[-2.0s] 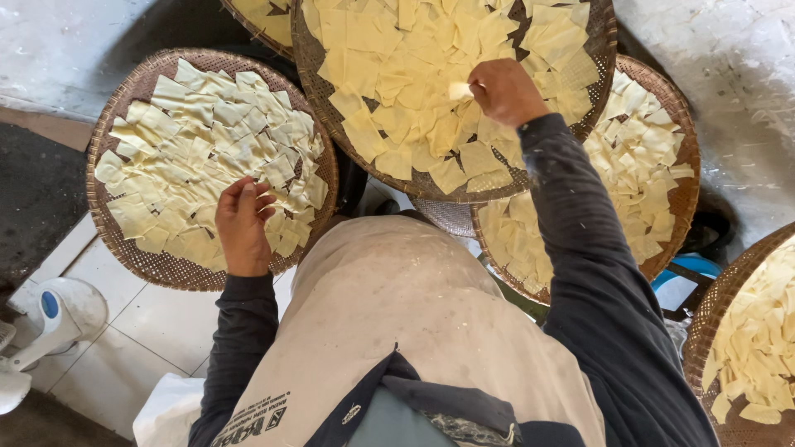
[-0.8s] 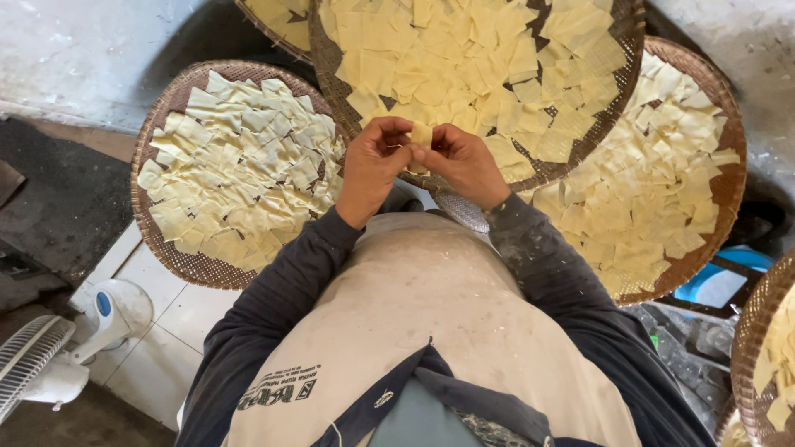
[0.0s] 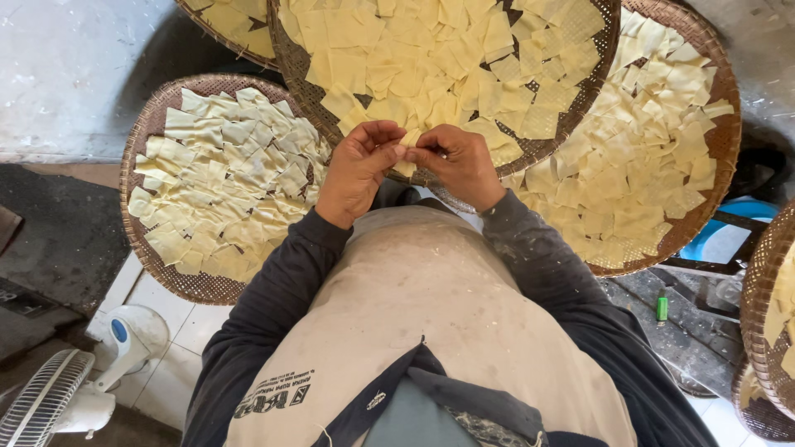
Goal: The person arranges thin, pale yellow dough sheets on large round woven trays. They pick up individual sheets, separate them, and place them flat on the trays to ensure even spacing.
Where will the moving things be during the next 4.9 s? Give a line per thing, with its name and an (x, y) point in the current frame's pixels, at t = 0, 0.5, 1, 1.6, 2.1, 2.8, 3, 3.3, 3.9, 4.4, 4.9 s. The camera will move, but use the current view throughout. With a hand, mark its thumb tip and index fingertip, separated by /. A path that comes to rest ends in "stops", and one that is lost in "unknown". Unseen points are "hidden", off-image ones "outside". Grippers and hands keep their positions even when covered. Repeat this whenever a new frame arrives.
pale yellow dough sheet: (407, 154) (419, 145) (427, 146) (516, 136) (478, 149) (478, 149) (478, 149) hidden hidden hidden hidden
pale yellow dough sheet: hidden hidden hidden hidden (458, 59) (469, 56) (487, 69) (432, 112) (400, 147) stops
left hand: (397, 149)/(393, 129) (394, 157)/(397, 139) (394, 139)/(395, 129) (321, 130)/(326, 126) (292, 153)/(298, 148) (292, 158)/(298, 155) (298, 156)/(303, 151) (304, 151)/(308, 147) (299, 158)/(303, 153) (279, 167)/(284, 161) (276, 174)/(281, 168)
right hand: (410, 156)/(419, 152) (438, 142)/(435, 140) (451, 138)/(447, 134) (535, 135)/(527, 131) (459, 65)/(459, 49) (482, 40)/(487, 36) (499, 56)/(503, 54) (449, 129)/(448, 118) (449, 95)/(451, 86) (460, 46)/(457, 41) (464, 41)/(462, 35)

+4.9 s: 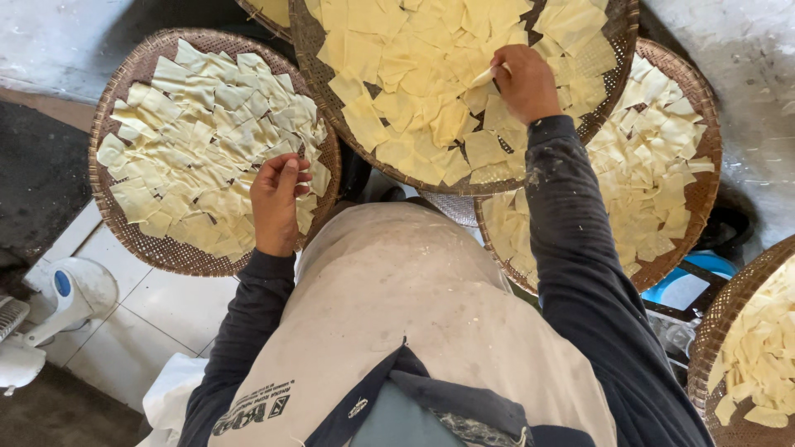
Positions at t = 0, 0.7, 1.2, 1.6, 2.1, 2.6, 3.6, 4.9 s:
pale yellow dough sheet: (482, 78) outside hidden hidden hidden hidden hidden hidden
pale yellow dough sheet: hidden hidden hidden hidden (471, 76) (527, 77) hidden hidden
pale yellow dough sheet: hidden hidden hidden hidden hidden hidden (485, 63) outside
left hand: (291, 163)/(296, 157) (269, 182)/(273, 176) (266, 197)/(268, 190) (266, 179)/(271, 177) (262, 169)/(265, 163) (267, 175)/(270, 170) (240, 203)/(243, 197) (218, 213)/(222, 207)
right hand: (497, 70)/(497, 64) (553, 13)/(558, 5) (469, 67)/(474, 61) (445, 51)/(443, 37) (475, 75)/(482, 73) (528, 76)/(531, 75) (497, 51)/(504, 46) (475, 2)/outside

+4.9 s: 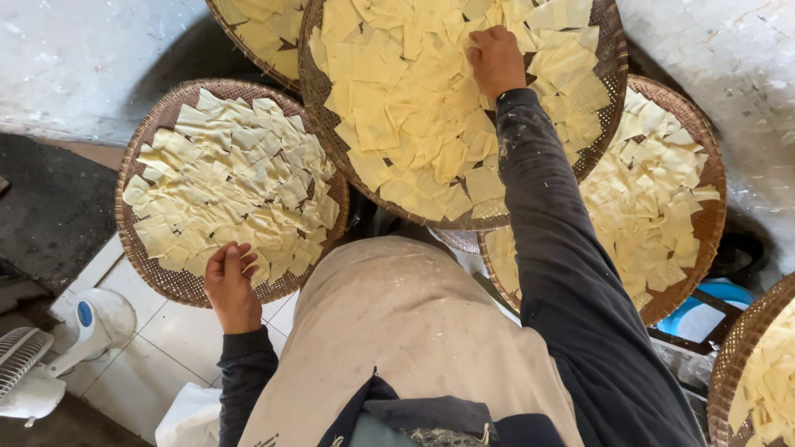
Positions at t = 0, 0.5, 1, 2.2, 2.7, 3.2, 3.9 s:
pale yellow dough sheet: hidden (461, 43) (511, 10) hidden hidden hidden hidden
pale yellow dough sheet: hidden hidden hidden (472, 9) (512, 35) hidden hidden
left hand: (232, 251)/(235, 245) (239, 255)/(242, 248) (240, 259)/(244, 254) (235, 255)/(240, 249) (236, 254)/(241, 249) (238, 252)/(242, 247) (244, 261)/(248, 257)
right hand: (475, 48)/(475, 35) (459, 47)/(464, 41) outside (451, 32)/(458, 28) (531, 7)/(538, 6) (484, 76)/(488, 72) (449, 61)/(458, 55)

